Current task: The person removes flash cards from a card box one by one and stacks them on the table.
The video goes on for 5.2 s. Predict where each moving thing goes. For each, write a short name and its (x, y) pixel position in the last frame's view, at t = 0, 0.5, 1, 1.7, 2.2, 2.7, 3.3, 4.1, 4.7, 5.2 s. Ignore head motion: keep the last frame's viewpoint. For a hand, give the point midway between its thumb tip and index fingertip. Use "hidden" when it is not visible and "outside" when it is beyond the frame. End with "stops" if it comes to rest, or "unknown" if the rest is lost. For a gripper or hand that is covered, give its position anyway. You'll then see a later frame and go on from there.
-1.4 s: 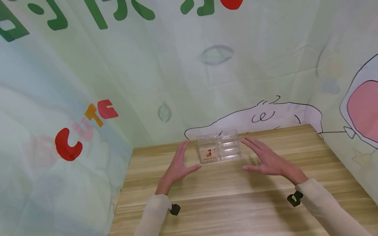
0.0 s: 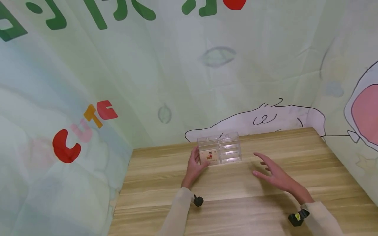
right hand: (246, 162) (245, 163) (242, 163) (238, 163) (229, 158) (215, 155) (209, 154) stops

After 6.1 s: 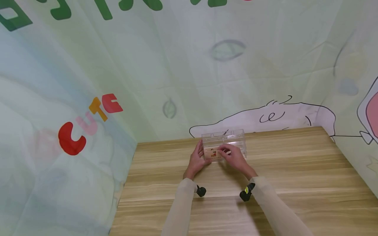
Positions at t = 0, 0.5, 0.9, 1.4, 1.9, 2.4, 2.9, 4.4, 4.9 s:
beige flash card with red figure: (213, 153) (219, 148) (230, 148) (241, 161) (245, 170) (247, 175) (248, 174) (247, 177) (247, 177)
right hand: (211, 150) (216, 144) (227, 143) (237, 152) (241, 160) (242, 165) (243, 167) (234, 159) (221, 155)

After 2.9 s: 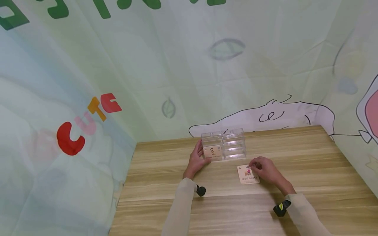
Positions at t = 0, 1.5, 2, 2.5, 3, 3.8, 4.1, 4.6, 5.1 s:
beige flash card with standing child: (213, 152) (213, 152) (213, 152) (213, 152) (213, 152) (212, 152) (212, 152) (218, 151) (229, 148)
right hand: (242, 166) (234, 158) (221, 154) (213, 151) (213, 152) (211, 153) (210, 152) (214, 146) (223, 144)

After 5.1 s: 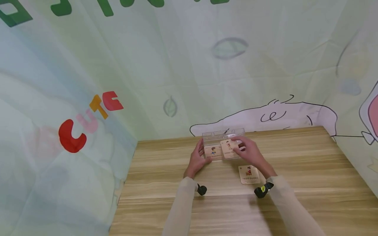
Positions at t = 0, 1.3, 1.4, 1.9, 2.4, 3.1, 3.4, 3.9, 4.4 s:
beige flash card with standing child: (230, 148) (247, 169) (248, 170) (248, 173) (248, 174) (247, 175) (248, 175) (248, 175) (245, 177)
right hand: (224, 144) (242, 163) (242, 164) (243, 168) (243, 169) (243, 170) (242, 170) (242, 171) (240, 164)

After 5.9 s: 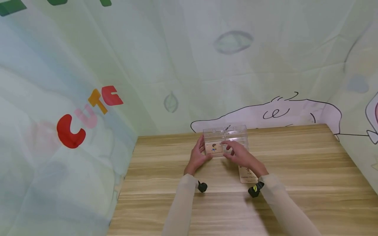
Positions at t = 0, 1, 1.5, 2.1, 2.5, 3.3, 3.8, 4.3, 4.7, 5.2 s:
beige flash card with child in blue: (214, 147) (214, 147) (214, 147) (214, 147) (214, 148) (214, 148) (217, 147) (230, 149) (241, 149) (250, 157)
right hand: (214, 148) (213, 147) (213, 147) (214, 148) (213, 148) (211, 148) (214, 145) (223, 144) (234, 143) (245, 151)

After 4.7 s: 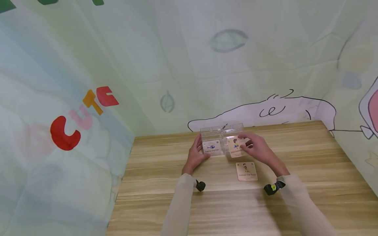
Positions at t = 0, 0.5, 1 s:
beige flash card with child in blue: (237, 147) (247, 155) (247, 165)
right hand: (231, 141) (241, 149) (242, 158)

